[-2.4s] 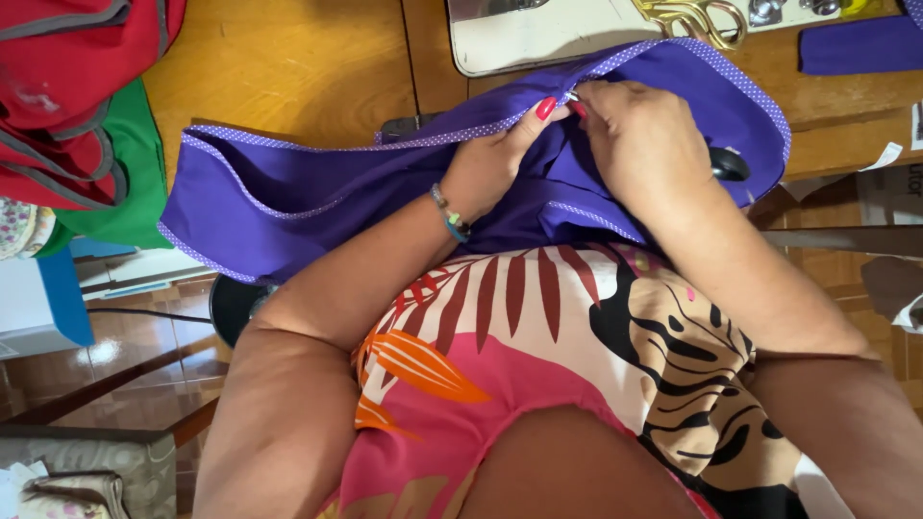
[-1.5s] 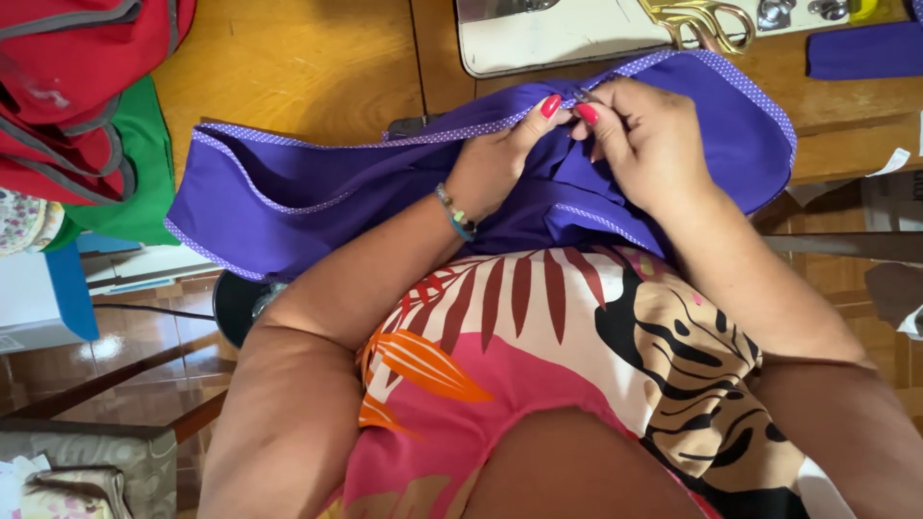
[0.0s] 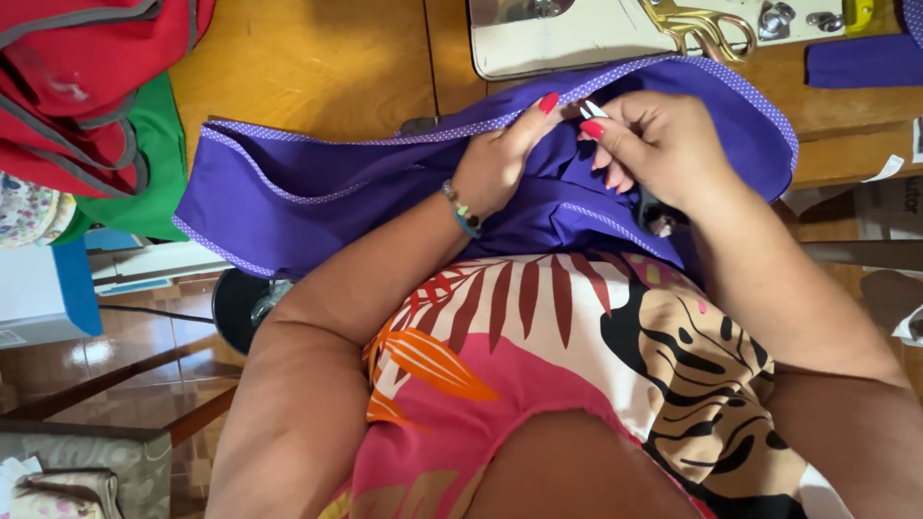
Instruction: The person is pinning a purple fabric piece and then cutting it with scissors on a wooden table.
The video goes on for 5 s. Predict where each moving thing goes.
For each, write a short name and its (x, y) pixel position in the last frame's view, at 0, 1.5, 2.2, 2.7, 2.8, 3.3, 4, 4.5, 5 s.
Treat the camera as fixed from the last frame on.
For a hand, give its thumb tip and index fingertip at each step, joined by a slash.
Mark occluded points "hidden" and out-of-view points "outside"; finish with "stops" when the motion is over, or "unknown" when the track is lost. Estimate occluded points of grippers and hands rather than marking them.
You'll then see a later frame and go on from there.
black-handled scissors: (639, 180) (664, 145) (645, 129) (663, 124) (663, 124) (662, 127) stops
left hand: (528, 147)/(554, 99) (534, 143)/(559, 100) (535, 136)/(580, 105) (517, 158)/(570, 99) (520, 156)/(570, 102) (536, 146)/(577, 106) (567, 103)/(591, 125) (562, 115)/(591, 131) (562, 124)/(587, 124)
right hand: (587, 121)/(599, 156) (621, 101)/(617, 118) (596, 103)/(596, 116) (598, 99)/(604, 122) (597, 98)/(604, 122) (595, 99)/(601, 122) (593, 102)/(594, 119) (594, 107)/(594, 121) (590, 100)/(598, 127)

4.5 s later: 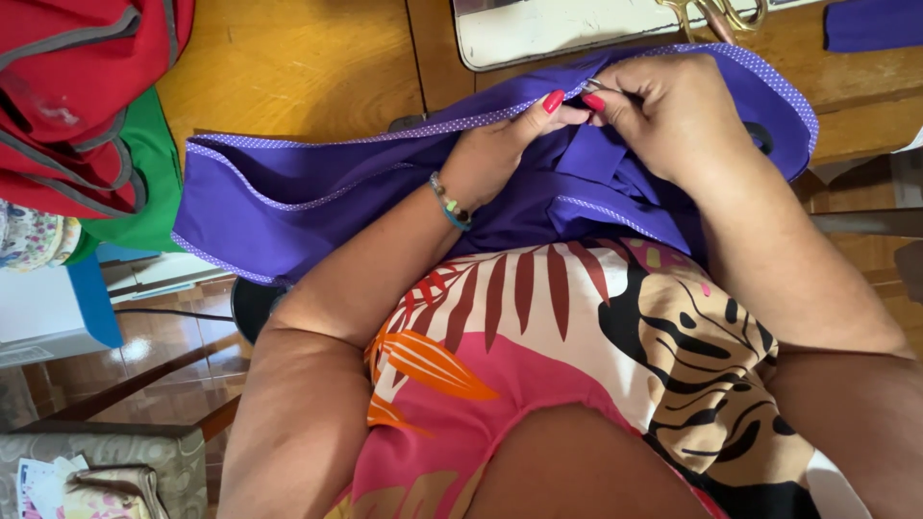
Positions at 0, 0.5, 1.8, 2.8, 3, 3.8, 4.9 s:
black-handled scissors: (671, 112) (663, 113) (644, 167) (640, 171) (640, 172) (659, 123) hidden
left hand: (551, 102)/(587, 115) (553, 111)/(582, 108) (517, 144)/(567, 97) (540, 142)/(572, 102) (542, 147)/(573, 107) (533, 139)/(573, 112) (525, 143)/(566, 102)
right hand: (586, 91)/(588, 106) (582, 83)/(593, 111) (584, 112)/(590, 135) (589, 110)/(590, 129) (585, 110)/(586, 131) (583, 121)/(589, 88) outside/(906, 112)

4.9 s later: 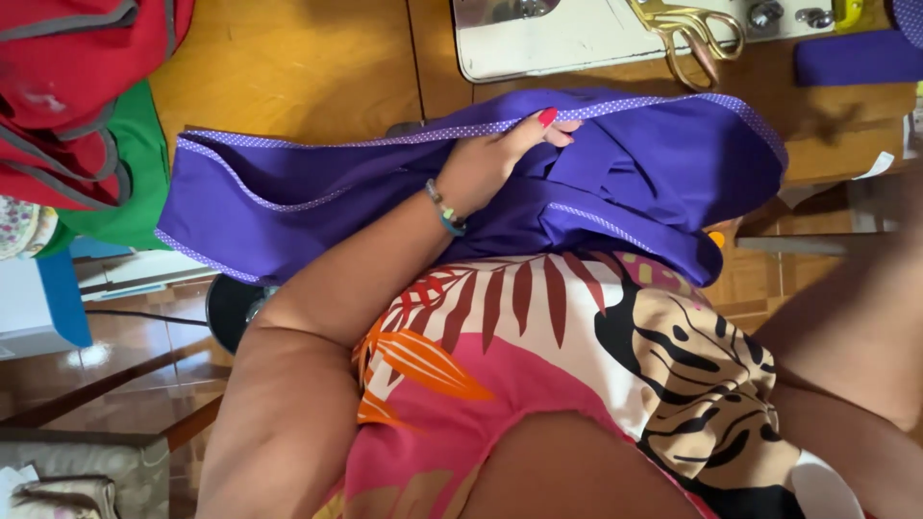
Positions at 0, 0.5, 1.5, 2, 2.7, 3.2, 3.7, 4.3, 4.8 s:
purple fabric piece with polka-dot trim: (418, 173) (421, 171) (418, 169) (420, 172) (416, 172) (414, 168) (430, 167) (413, 169) (395, 187)
black-handled scissors: hidden (673, 140) (663, 136) (659, 141) (690, 138) (734, 137) (791, 106) (850, 73) (816, 80)
left hand: (519, 155)/(561, 117) (536, 150)/(566, 133) (546, 118)/(577, 142) (544, 119)/(576, 147) (534, 153)/(564, 125) (538, 117)/(580, 149) (537, 130)/(578, 148) (542, 128)/(576, 153) (555, 138)/(585, 142)
right hand: (881, 97)/(863, 144) (596, 117)/(595, 110) (579, 134)/(581, 111) (597, 118)/(598, 125) (604, 127)/(590, 121) (666, 101)/(664, 113) outside (727, 52)/(739, 55) (611, 121)/(614, 120)

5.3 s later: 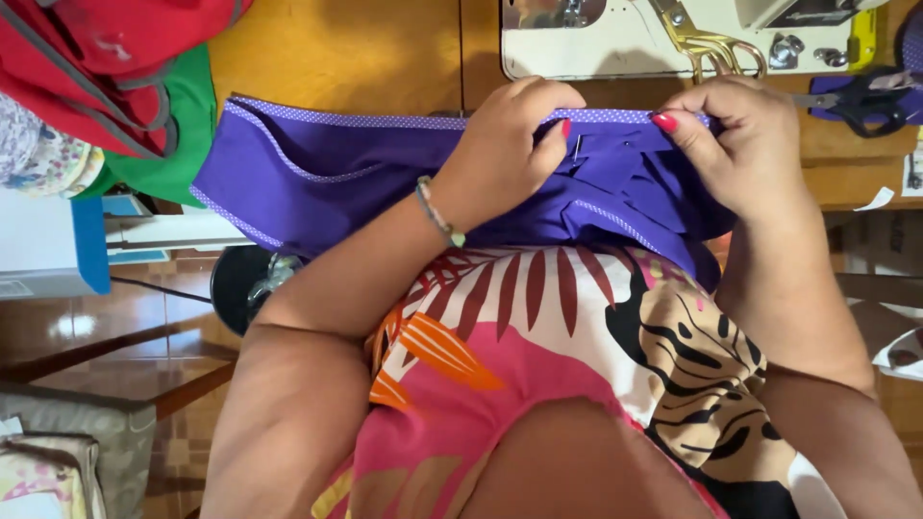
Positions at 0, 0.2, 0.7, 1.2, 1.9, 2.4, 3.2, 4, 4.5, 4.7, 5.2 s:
purple fabric piece with polka-dot trim: (425, 159) (424, 156) (421, 160) (412, 157) (410, 163) (407, 163) (403, 169) (406, 167) stops
left hand: (560, 128)/(580, 112) (562, 131)/(568, 117) (564, 129)/(577, 121) (560, 118)/(570, 109) (567, 112)/(566, 126) (565, 110)/(567, 130) (560, 138)/(565, 142) (556, 136)/(552, 143) (565, 136)/(558, 146) (563, 139)/(565, 143) (565, 142)/(562, 150)
right hand: (659, 113)/(665, 120) (648, 111)/(656, 116) (586, 115)/(587, 123) (576, 158)/(589, 169) (560, 150)/(563, 167) (562, 145)/(565, 171) (580, 135)/(580, 128) (575, 128)/(586, 124) (576, 125)/(588, 130) (575, 128)/(588, 135) (635, 101)/(643, 106)

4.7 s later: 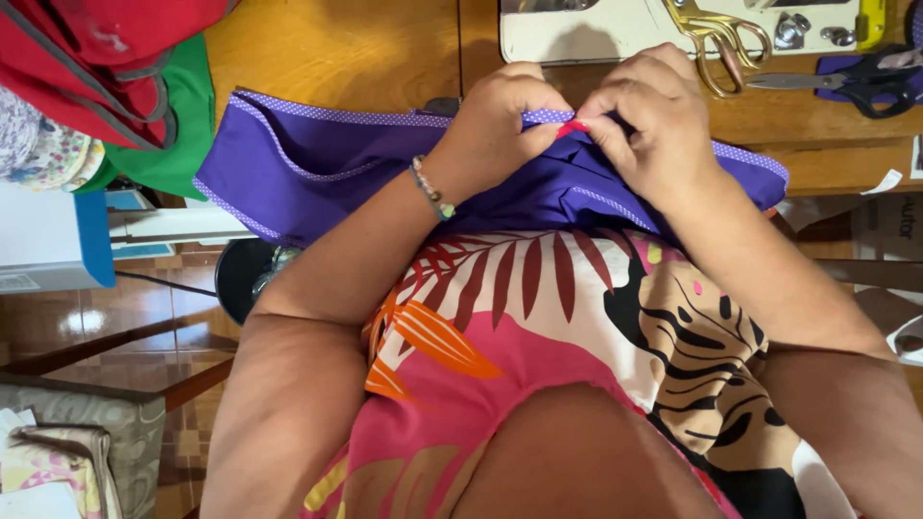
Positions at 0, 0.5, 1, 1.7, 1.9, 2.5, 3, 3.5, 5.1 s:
purple fabric piece with polka-dot trim: (407, 153) (408, 154) (405, 156) (485, 196) (489, 193) (498, 174) (492, 174) (493, 184) (549, 173)
left hand: (562, 124)/(564, 128) (564, 127)/(561, 135) (569, 133)/(570, 132) (553, 129)/(558, 129) (556, 129)/(562, 127) (572, 100)/(560, 109) (562, 104)/(551, 103) (565, 127)/(562, 131) (565, 131)/(575, 107)
right hand: (574, 111)/(588, 118) (634, 83)/(643, 88) (578, 115)/(588, 118) (802, 40)/(814, 25) (633, 136)/(656, 69) (636, 131)/(631, 101) (627, 107)/(637, 95) (579, 126)/(596, 126) unknown

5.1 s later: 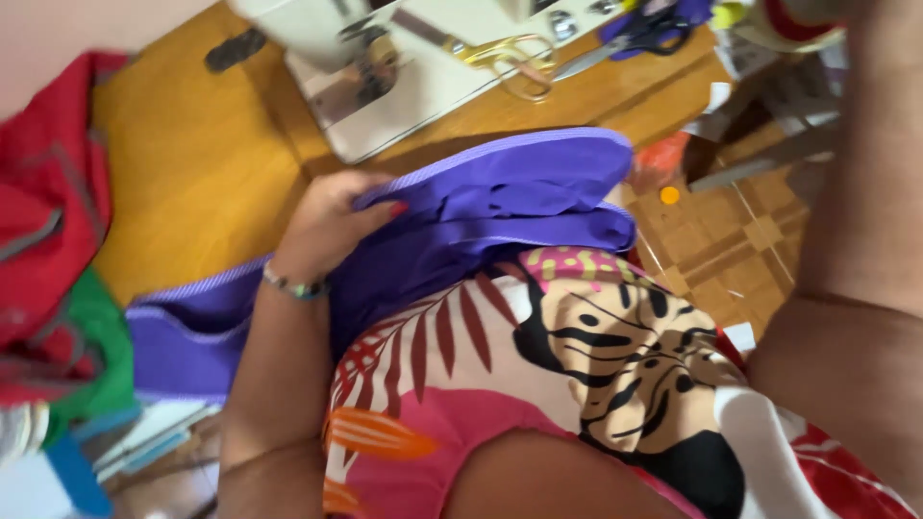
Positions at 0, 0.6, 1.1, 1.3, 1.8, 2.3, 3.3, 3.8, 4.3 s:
purple fabric piece with polka-dot trim: (411, 245) (356, 273) (351, 273) (356, 269) (290, 273) (275, 281) (264, 298) (331, 284) (297, 282)
left hand: (403, 206)/(403, 181) (378, 202)/(383, 198) (380, 201)/(382, 199) (389, 200)/(395, 195) (414, 221)/(380, 197) (381, 208)/(384, 192) (386, 220)/(386, 233) unknown

